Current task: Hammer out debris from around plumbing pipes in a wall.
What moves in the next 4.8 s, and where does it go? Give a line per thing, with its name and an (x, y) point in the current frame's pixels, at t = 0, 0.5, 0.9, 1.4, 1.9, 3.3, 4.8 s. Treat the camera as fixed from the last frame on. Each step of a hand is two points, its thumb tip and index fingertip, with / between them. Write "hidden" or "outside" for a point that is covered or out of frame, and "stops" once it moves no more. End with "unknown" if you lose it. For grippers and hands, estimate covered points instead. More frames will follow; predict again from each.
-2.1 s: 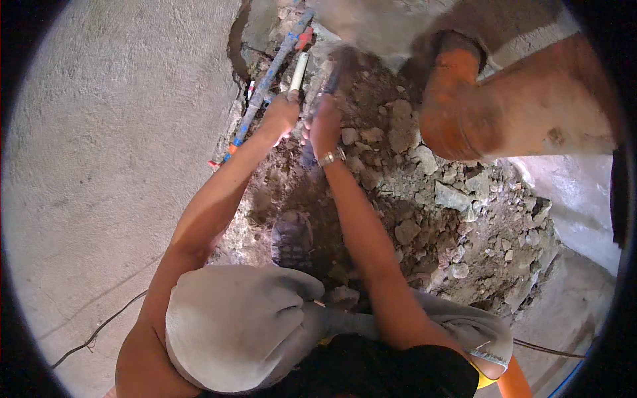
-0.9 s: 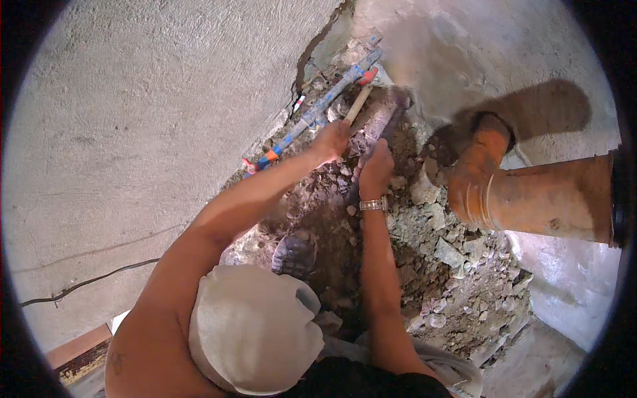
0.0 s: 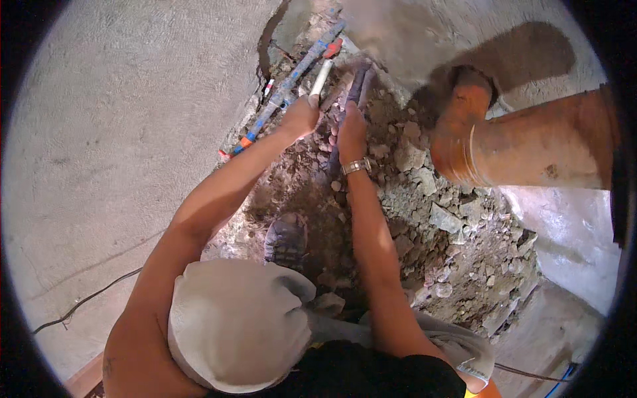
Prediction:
dark-handled claw hammer: (349, 107) (359, 116) (345, 111) (342, 110) (341, 110) (341, 103) (341, 93)
right hand: (354, 102)/(340, 121) (362, 110)/(346, 128) (356, 104)/(338, 119) (346, 102)/(333, 120) (347, 103)/(332, 120) (356, 98)/(338, 111) (361, 94)/(350, 110)

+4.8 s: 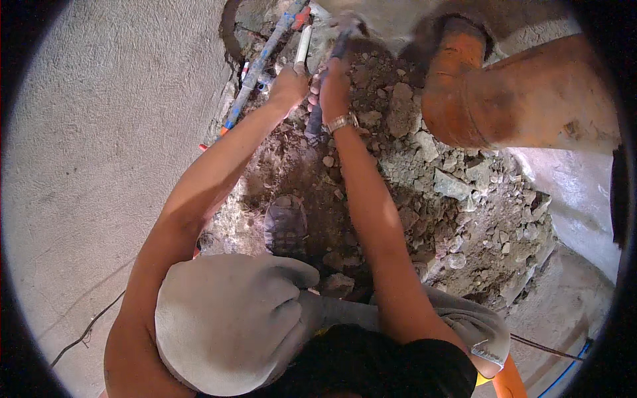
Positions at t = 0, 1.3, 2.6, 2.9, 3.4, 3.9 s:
dark-handled claw hammer: (330, 68) (376, 118) (390, 113) (365, 114) (369, 135) (432, 295)
short white pipe: (302, 56) (325, 74) (326, 67) (298, 78) (342, 98) hidden
left hand: (319, 71)/(315, 79) (317, 88)/(324, 98) (346, 72)/(350, 81) (323, 84)/(323, 90) (345, 116)/(345, 119) (321, 113)/(316, 100)
right hand: (352, 66)/(343, 84) (374, 103)/(361, 119) (398, 102)/(382, 117) (367, 104)/(354, 118) (371, 168)/(383, 164) (418, 304)/(413, 302)

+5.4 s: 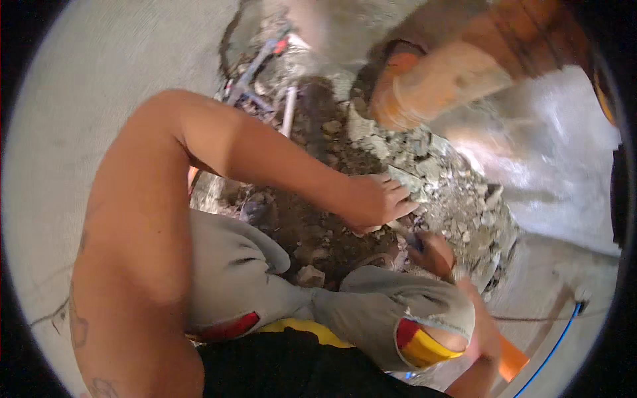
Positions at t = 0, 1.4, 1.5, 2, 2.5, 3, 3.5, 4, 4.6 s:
dark-handled claw hammer: hidden (307, 169) (311, 171) (309, 163) (302, 159) (297, 149) (308, 163) (304, 154) (305, 151)
long chisel with blue band: (406, 234) (305, 116) (302, 97) (291, 83) stops
left hand: (376, 221)/(411, 210) (309, 127)/(320, 119) (308, 110)/(322, 102) (297, 95)/(311, 89) (289, 98)/(309, 93) (297, 97)/(314, 92) (294, 96)/(314, 90) stops
right hand: (408, 255)/(412, 244) (294, 159)/(289, 164) (301, 160)/(298, 175) (285, 150)/(281, 163) (284, 147)/(281, 161) (288, 144)/(284, 157) (288, 144)/(285, 158) (281, 147)/(279, 157) (292, 144)/(288, 157)

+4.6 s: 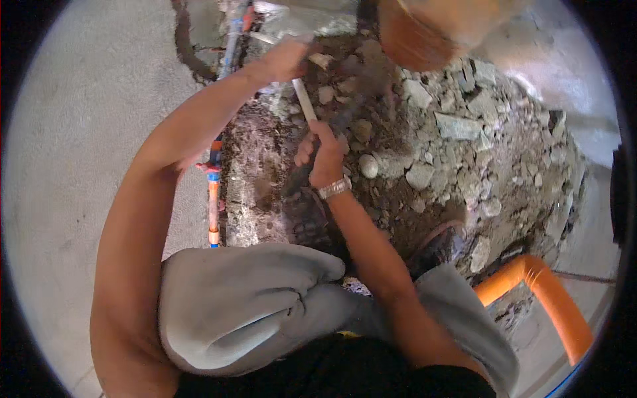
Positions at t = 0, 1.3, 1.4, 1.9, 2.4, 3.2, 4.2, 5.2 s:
dark-handled claw hammer: (333, 126) (304, 150) (282, 141) (285, 140) (293, 141) (332, 128) (297, 136) (289, 132)
long chisel with blue band: (293, 51) (320, 45) (319, 45) (324, 45) (315, 45) (298, 55) (305, 40) (319, 36)
left hand: (300, 66)/(321, 52) (337, 69)/(343, 55) (338, 69)/(345, 55) (340, 69)/(343, 56) (334, 70)/(339, 56) (304, 63)/(322, 47) (331, 52)/(333, 45) (341, 50)/(345, 38)
right hand: (315, 123)/(316, 140) (334, 119)/(338, 134) (321, 118)/(330, 133) (322, 115)/(330, 128) (326, 114)/(332, 126) (309, 119)/(316, 130) (320, 115)/(327, 127) (323, 112)/(331, 122)

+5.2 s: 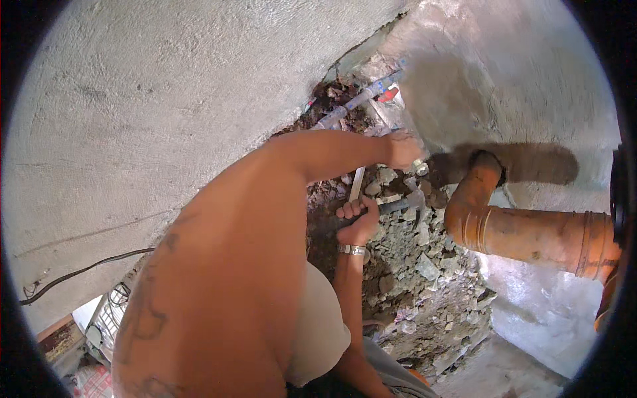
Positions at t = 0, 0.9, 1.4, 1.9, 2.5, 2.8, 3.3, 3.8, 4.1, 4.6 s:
dark-handled claw hammer: (370, 212) (379, 215) (383, 210) (361, 224) stops
long chisel with blue band: (400, 140) (380, 133) (421, 175) (377, 218) (378, 216) (376, 212) (374, 195) (356, 117) (363, 134) (362, 128)
left hand: (404, 163)/(412, 158) (384, 149)/(389, 144) (417, 184)/(432, 181) (416, 193)/(425, 185) (355, 81)/(357, 81) (345, 70)/(346, 72) (349, 94)/(340, 92) (295, 277)/(300, 275) (298, 274)/(302, 269) (300, 269)/(304, 267)
right hand: (367, 198)/(365, 208) (370, 203)/(366, 206) (372, 210)/(387, 208) (384, 204)/(377, 194) (375, 208)/(384, 196) (370, 206)/(375, 195) (369, 195)/(378, 174) (355, 132)/(360, 114) (365, 141)/(364, 122) (369, 138)/(361, 121)

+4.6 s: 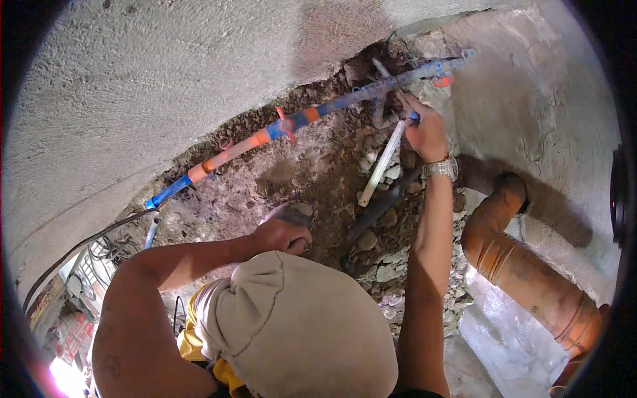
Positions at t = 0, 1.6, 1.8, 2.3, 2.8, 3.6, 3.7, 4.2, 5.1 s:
dark-handled claw hammer: (386, 200) (386, 200) (386, 200) (386, 200) (386, 200) (386, 200) (408, 201) (417, 222) (438, 233)
long chisel with blue band: (406, 105) (404, 175) (405, 179) (396, 108) (397, 106) (415, 128) (407, 128) (418, 126) (417, 127)
left hand: (302, 244)/(307, 242) (421, 74)/(405, 66) (408, 73)/(389, 70) (322, 227)/(326, 222) (329, 207)/(351, 202) (410, 147)/(423, 146) (404, 151)/(416, 148) (425, 151)/(423, 139) (414, 153)/(432, 150)
right hand: (411, 119)/(407, 98) (399, 190)/(410, 170) (399, 191)/(407, 174) (392, 109)/(388, 111) (381, 110)/(383, 113) (382, 189)/(399, 189) (383, 190)/(399, 190) (395, 196)/(389, 197) (404, 199)/(395, 208)

